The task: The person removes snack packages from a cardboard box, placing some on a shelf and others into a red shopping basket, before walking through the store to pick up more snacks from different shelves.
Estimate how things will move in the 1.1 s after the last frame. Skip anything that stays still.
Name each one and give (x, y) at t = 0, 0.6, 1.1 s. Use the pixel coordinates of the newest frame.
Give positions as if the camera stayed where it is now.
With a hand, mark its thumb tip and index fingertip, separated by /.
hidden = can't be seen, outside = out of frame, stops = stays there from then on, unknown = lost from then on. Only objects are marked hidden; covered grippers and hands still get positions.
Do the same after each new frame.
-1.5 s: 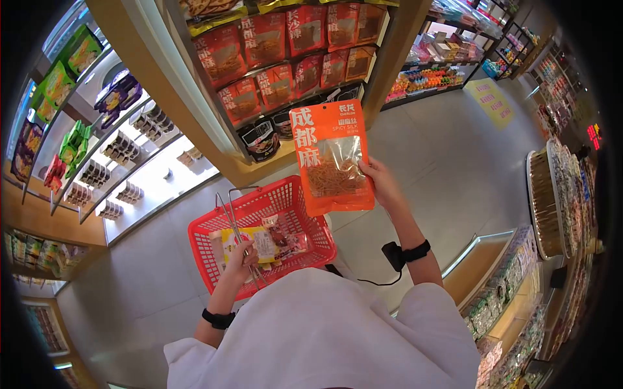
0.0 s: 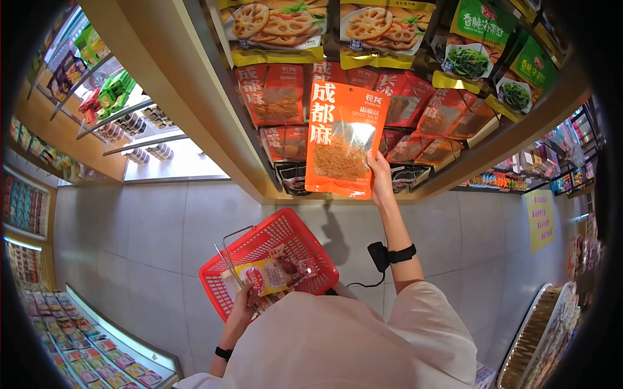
orange snack pouch with clear window: (345, 140) (339, 115) (342, 96)
right hand: (370, 152)/(362, 145) (363, 125)/(356, 121) (335, 179)/(336, 178)

